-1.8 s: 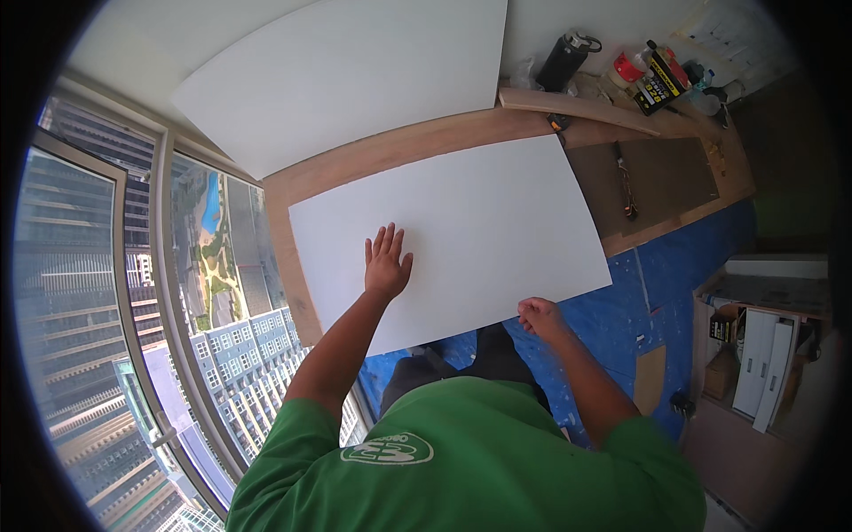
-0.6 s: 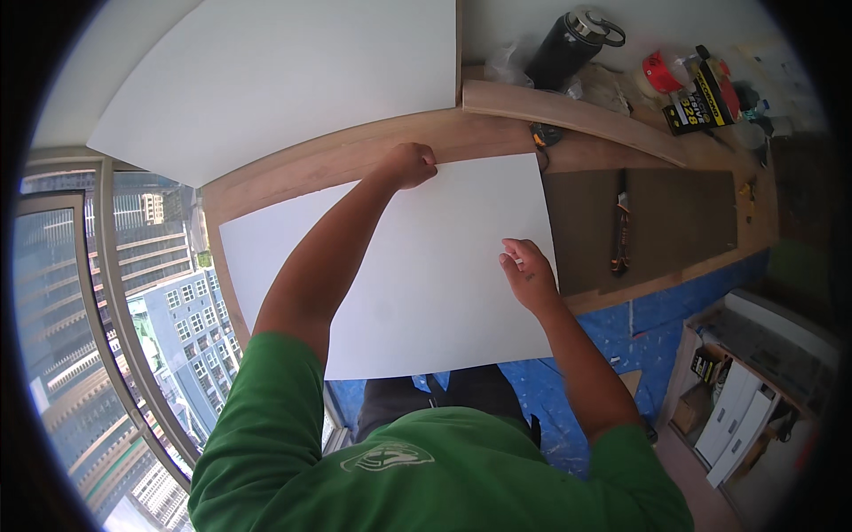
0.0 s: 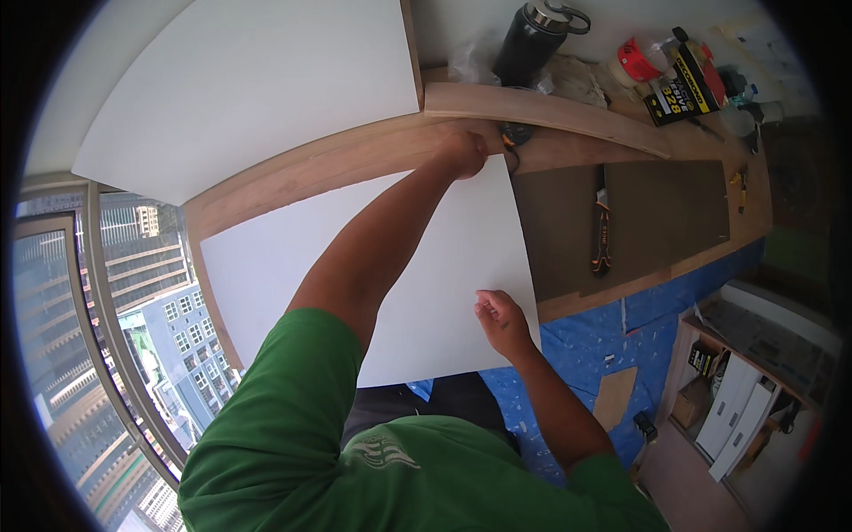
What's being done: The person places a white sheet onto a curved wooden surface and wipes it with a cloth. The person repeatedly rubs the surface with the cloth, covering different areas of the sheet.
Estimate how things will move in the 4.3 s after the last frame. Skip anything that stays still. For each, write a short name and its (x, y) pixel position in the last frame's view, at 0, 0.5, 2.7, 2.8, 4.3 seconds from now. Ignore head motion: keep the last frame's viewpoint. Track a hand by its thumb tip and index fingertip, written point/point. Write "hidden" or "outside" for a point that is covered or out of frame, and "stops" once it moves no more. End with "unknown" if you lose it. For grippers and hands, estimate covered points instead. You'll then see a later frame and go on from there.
crumpled beige cloth: (575, 80) (575, 80) (288, 238) (280, 240) (263, 303)
left hand: (480, 156)/(481, 156) (429, 230)/(426, 202) (263, 362)/(247, 351) (263, 361)/(247, 350) (236, 368)/(241, 349)
right hand: (476, 306)/(477, 294) (546, 189)/(543, 191) (264, 264)/(258, 237) (254, 267)/(247, 241) (253, 326)/(237, 307)

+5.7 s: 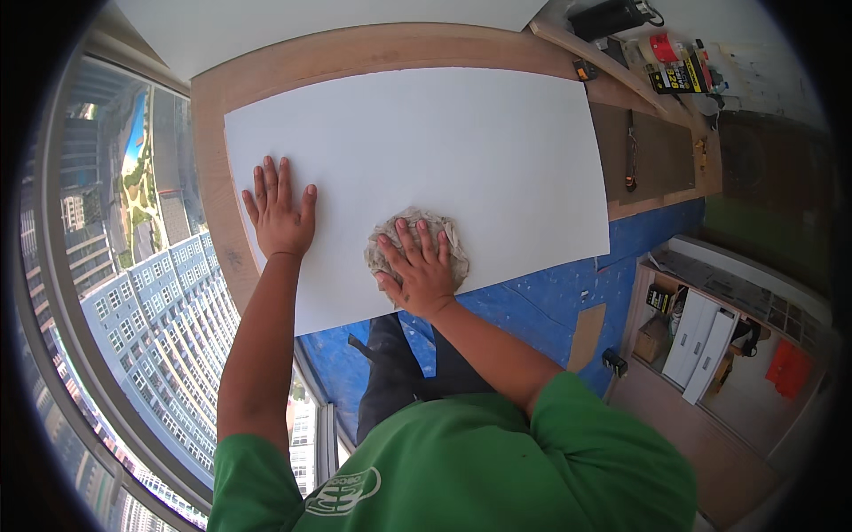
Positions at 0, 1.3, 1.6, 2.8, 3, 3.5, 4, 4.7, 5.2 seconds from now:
crumpled beige cloth: (418, 254) (565, 227) (570, 224) (555, 113) (509, 109) (378, 104) (553, 154) (322, 103) (504, 71)
left hand: (309, 187)/(281, 159) (290, 189)/(265, 162) (290, 191)/(264, 164) (297, 192)/(272, 164) (302, 192)/(276, 163) (307, 190)/(280, 162) (309, 188)/(284, 159) (312, 192)/(286, 162) (304, 194)/(280, 165)
right hand: (391, 257)/(398, 219) (544, 215)/(565, 199) (549, 200)/(571, 186) (525, 91)/(551, 80) (472, 97)/(500, 76) (334, 114)/(353, 73) (530, 137)/(544, 118) (282, 101)/(287, 93) (485, 54)/(494, 47)

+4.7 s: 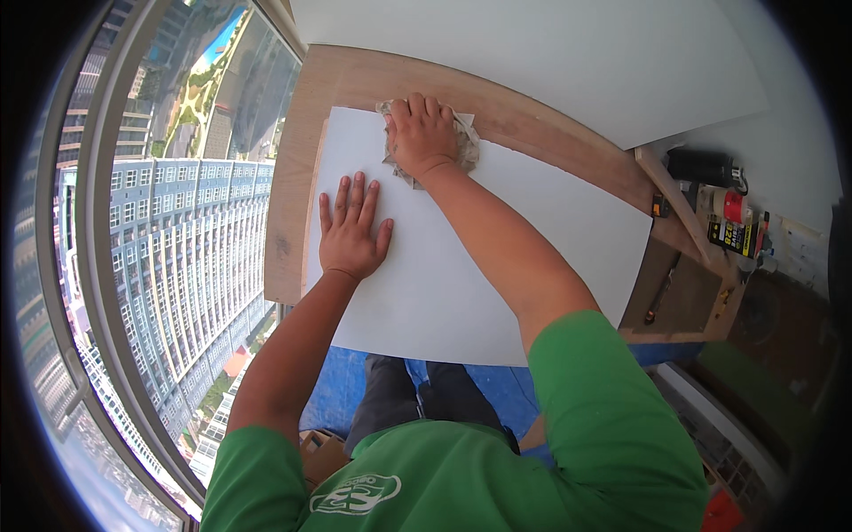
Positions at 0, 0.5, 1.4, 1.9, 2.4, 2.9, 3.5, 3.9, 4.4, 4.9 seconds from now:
crumpled beige cloth: (429, 141) (595, 182) (423, 156) (448, 225) (383, 133) (380, 145) (355, 309) (363, 218) (354, 230) (376, 323)
left hand: (384, 221)/(372, 181) (376, 218)/(366, 180) (378, 216)/(366, 179) (374, 213)/(361, 178) (362, 207)/(342, 173) (316, 263)/(304, 244) (325, 308)/(334, 306) (310, 315)/(330, 310) (306, 316)/(327, 312) (282, 299)/(283, 285)
right hand: (393, 119)/(401, 113) (586, 159)/(596, 156) (394, 153)/(398, 138) (418, 218)/(417, 205) (350, 126)/(351, 118) (347, 135)/(350, 126) (332, 308)/(324, 299) (331, 208)/(333, 195) (327, 227)/(327, 216) (350, 325)/(346, 310)

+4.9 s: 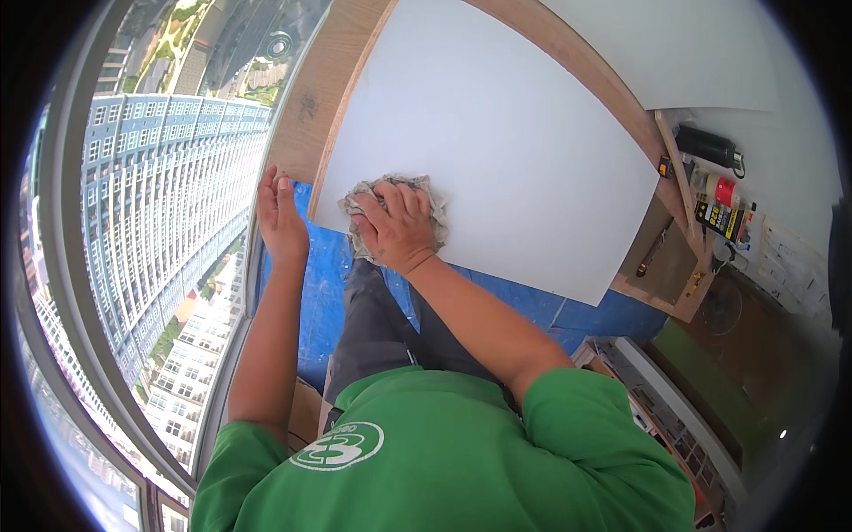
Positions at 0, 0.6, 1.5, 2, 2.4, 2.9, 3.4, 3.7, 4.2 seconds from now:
crumpled beige cloth: (395, 217) (596, 255) (539, 277) (563, 284) (562, 273) (554, 274) (615, 195) (581, 252) (561, 293)
left hand: (285, 177)/(285, 166) (521, 98)/(508, 56) (513, 83)/(507, 41) unknown
right hand: (362, 218)/(364, 198) (601, 230)/(620, 225) (549, 258)/(573, 253) (579, 261)/(596, 266) (576, 247)/(596, 248) (562, 247)/(585, 237) (624, 171)/(642, 172) (592, 231)/(611, 227) (570, 286)/(589, 275)

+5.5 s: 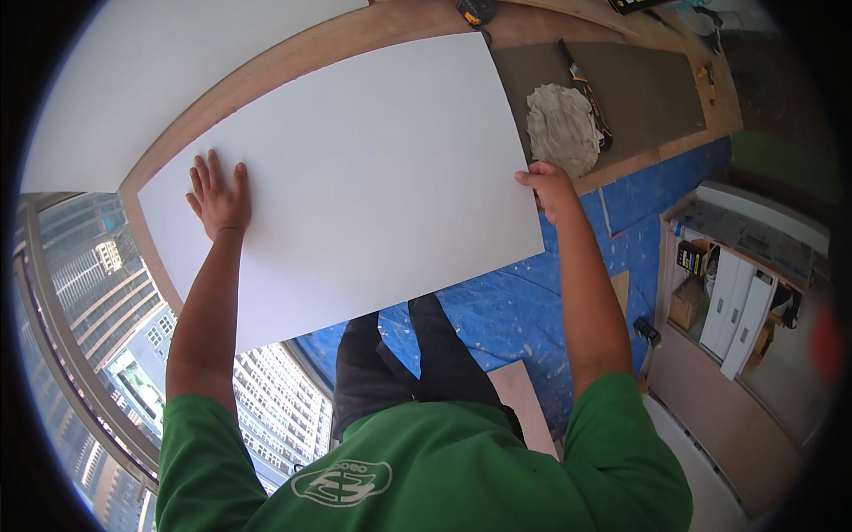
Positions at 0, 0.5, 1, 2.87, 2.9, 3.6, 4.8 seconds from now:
crumpled beige cloth: (563, 129) (563, 129) (563, 129) (606, 212) (601, 218) (464, 258) (480, 253)
right hand: (515, 174)/(518, 173) (531, 197)/(528, 203) (532, 246)/(524, 247) (627, 180)/(610, 170) (618, 187)/(601, 175) (452, 211)/(468, 223) (479, 207)/(490, 221)

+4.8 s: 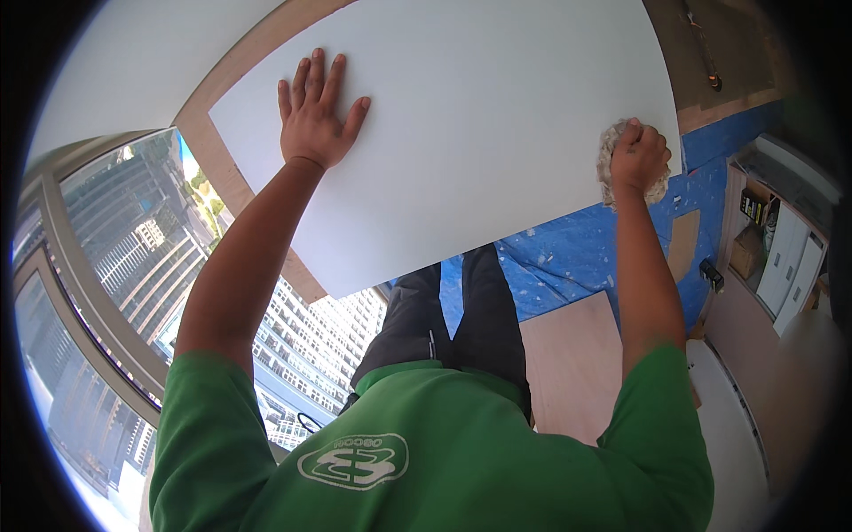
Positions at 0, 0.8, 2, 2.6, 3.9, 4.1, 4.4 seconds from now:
crumpled beige cloth: (632, 164) (376, 257) (561, 162) (571, 175) (638, 63) (628, 20) outside
right hand: (623, 119)/(630, 135) (324, 267)/(334, 263) (547, 118)/(556, 130) (552, 133)/(566, 148) (619, 27)/(624, 39) outside outside

